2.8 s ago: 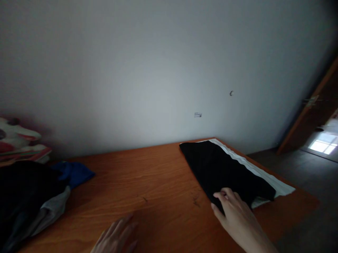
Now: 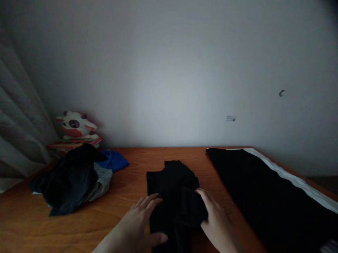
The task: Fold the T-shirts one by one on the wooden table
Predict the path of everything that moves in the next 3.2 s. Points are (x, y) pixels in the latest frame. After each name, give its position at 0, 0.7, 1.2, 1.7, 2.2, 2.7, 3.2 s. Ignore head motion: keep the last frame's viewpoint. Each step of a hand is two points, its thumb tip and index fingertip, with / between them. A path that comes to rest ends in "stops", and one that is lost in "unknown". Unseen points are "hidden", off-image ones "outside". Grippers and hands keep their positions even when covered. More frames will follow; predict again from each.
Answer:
black T-shirt with PAWS print: (175, 204) (185, 213) (156, 217) (173, 206) (170, 213) (167, 216) (171, 215)
left hand: (162, 235)/(163, 200) (151, 224)/(155, 214) unknown
right hand: (200, 213)/(191, 192) (212, 194)/(215, 185) (218, 215)/(226, 215) outside/(185, 208) outside/(173, 204) (207, 196)/(199, 200) (218, 191)/(216, 186)

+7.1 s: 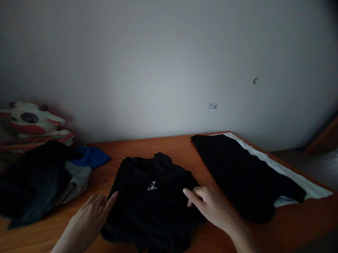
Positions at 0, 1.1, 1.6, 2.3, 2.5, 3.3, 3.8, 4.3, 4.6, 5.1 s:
black T-shirt with PAWS print: (153, 204) (155, 204) (150, 206) (148, 212) (147, 211) (150, 212) (150, 211) (151, 209) (152, 205) (153, 194)
left hand: (110, 207)/(113, 199) (101, 191)/(95, 182) unknown
right hand: (186, 193)/(187, 205) (206, 178)/(209, 172) (224, 166)/(227, 173) (195, 182)/(194, 183) (172, 184)/(179, 192) (175, 172)/(175, 169) (182, 151)/(182, 152) (176, 165)/(176, 162) (174, 166)/(170, 162) (171, 162)/(172, 154)

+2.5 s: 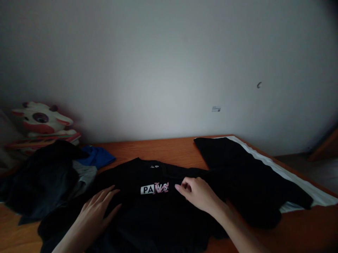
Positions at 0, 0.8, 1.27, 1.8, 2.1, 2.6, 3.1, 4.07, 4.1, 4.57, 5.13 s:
black T-shirt with PAWS print: (152, 212) (154, 213) (154, 212) (156, 210) (157, 207) (157, 195) (157, 186) (159, 177) (159, 176) (158, 176) (161, 175)
left hand: (119, 203)/(119, 191) (122, 218)/(116, 190) (106, 202)/(111, 190) (102, 199)/(99, 192) (136, 181)/(138, 173) (143, 170)/(141, 162) (146, 159)/(141, 151) (147, 156)/(147, 156) (148, 158)/(148, 159) unknown
right hand: (177, 186)/(183, 194) (179, 174)/(179, 171) (186, 154)/(186, 154) (180, 167)/(180, 164) (178, 168)/(174, 164) (175, 164)/(176, 156) (173, 157)/(175, 149) (171, 152)/(173, 145) (171, 152)/(173, 145) (177, 153)/(176, 151) (190, 196)/(188, 194)

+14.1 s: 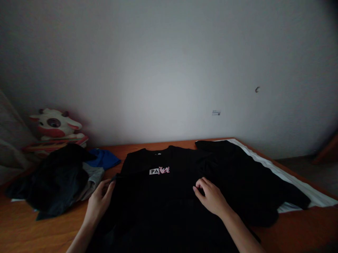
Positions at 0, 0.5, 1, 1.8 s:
right hand: (196, 187)/(198, 191) (194, 186)/(199, 193) (194, 187)/(199, 193) (160, 173)/(161, 173)

